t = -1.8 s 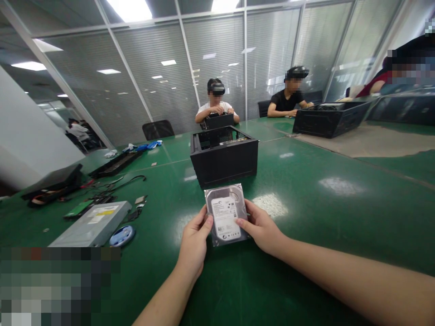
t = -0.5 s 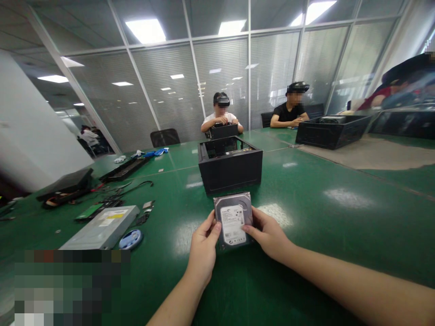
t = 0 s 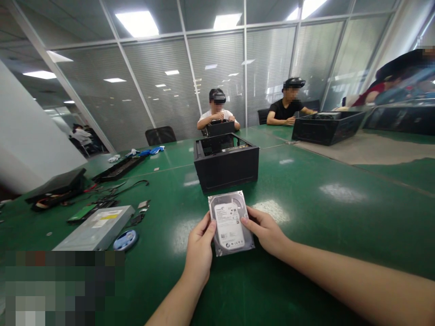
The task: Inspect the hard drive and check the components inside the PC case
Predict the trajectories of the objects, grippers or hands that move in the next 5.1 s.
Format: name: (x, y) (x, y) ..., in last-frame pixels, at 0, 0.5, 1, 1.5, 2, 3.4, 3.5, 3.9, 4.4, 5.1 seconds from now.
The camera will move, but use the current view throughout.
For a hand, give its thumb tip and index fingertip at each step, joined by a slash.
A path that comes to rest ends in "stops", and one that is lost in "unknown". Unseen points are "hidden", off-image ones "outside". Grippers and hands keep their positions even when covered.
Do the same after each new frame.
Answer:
silver and black hard drive: (230, 224) (229, 225) (220, 245) (218, 244) (219, 244) (220, 247) (219, 247) (223, 249) (223, 249) (219, 245)
left hand: (216, 220)/(213, 208) (215, 220)/(215, 210) (199, 224)/(232, 225) (196, 223)/(236, 220) (197, 222)/(230, 217) (199, 225)/(225, 222) (199, 225)/(226, 221) (204, 228)/(231, 224) (205, 226)/(232, 223) (199, 223)/(227, 221)
right hand: (243, 219)/(234, 208) (244, 216)/(234, 208) (242, 301)/(218, 256) (239, 283)/(217, 248) (239, 281)/(218, 248) (239, 282)/(218, 255) (238, 282)/(217, 255) (238, 288)/(216, 254) (238, 284)/(217, 252) (239, 278)/(220, 252)

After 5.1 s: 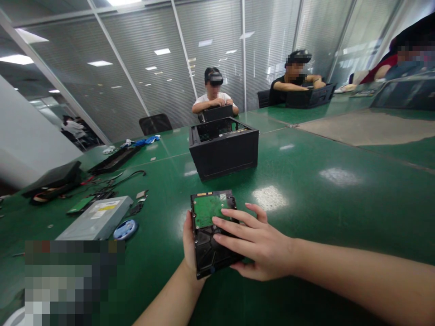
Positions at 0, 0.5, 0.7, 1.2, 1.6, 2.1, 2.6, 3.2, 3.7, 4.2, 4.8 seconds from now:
silver and black hard drive: (215, 232) (212, 229) (213, 229) (215, 231) (216, 232) (226, 240) (226, 213) stops
left hand: (195, 211)/(223, 208) (191, 211)/(219, 204) (190, 211)/(219, 204) (195, 210)/(220, 205) (194, 211)/(220, 205) (209, 234)/(214, 208) (209, 209)/(198, 194) (210, 207)/(201, 192) stops
right hand: (237, 262)/(217, 239) (236, 258)/(219, 234) (236, 256)/(219, 229) (235, 255)/(219, 219) (237, 254)/(218, 220) (233, 299)/(222, 217) (235, 221)/(228, 207) (238, 205)/(224, 209) (239, 201)/(223, 209) stops

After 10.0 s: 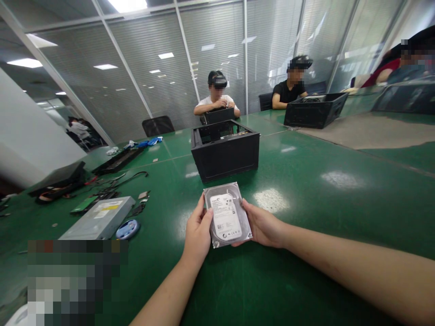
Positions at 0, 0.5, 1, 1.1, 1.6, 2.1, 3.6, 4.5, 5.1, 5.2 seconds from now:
right hand: (241, 199)/(223, 208) (242, 200)/(224, 207) (239, 205)/(225, 209) (239, 205)/(225, 209) (242, 199)/(224, 207) (238, 205)/(225, 209) (239, 206)/(227, 209) (244, 247)/(225, 212) stops

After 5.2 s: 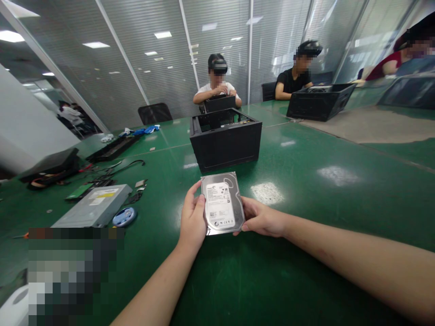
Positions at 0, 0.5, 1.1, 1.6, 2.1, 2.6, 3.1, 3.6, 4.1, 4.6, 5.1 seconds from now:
silver and black hard drive: (222, 203) (222, 201) (207, 216) (208, 216) (209, 217) (208, 216) (202, 213) (176, 209) (173, 209) (167, 211) (164, 212)
left hand: (204, 196)/(201, 184) (210, 197)/(202, 183) (179, 202)/(229, 200) (178, 201)/(226, 196) (180, 199)/(228, 197) (180, 200)/(230, 197) (185, 196)/(214, 190) (166, 190)/(191, 191) (184, 203)/(160, 195) (183, 202)/(157, 196) (181, 202)/(163, 196)
right hand: (242, 234)/(224, 202) (237, 236)/(224, 206) (234, 262)/(213, 234) (232, 245)/(215, 237) (232, 246)/(217, 238) (232, 245)/(216, 237) (239, 232)/(218, 232) (239, 233)/(217, 227) (239, 234)/(219, 225) (239, 229)/(220, 221) (237, 190)/(229, 171)

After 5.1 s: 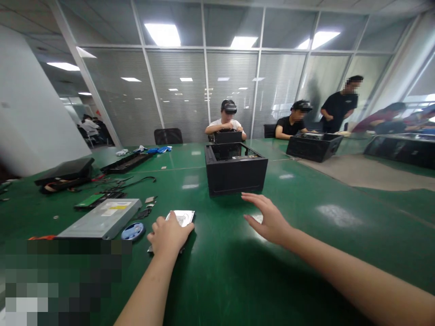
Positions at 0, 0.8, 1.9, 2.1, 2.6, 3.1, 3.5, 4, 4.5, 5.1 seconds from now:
open black PC case: (235, 168) (235, 169) (295, 261) stops
red graphics card: hidden hidden (253, 202) (253, 202) (249, 205) (251, 199) (245, 185) (254, 197) (256, 198) (250, 191)
left hand: (191, 222)/(174, 214) (187, 223)/(184, 219) (189, 222)/(185, 222) (187, 223)/(183, 219) stops
right hand: (248, 216)/(242, 198) (236, 169)/(240, 162) (323, 242)/(293, 216) (263, 204)/(251, 192) (261, 217)/(243, 198) (255, 201)/(244, 201) (246, 183)/(230, 177) (250, 190)/(240, 193) (251, 191)/(243, 196) (250, 188)/(239, 186)

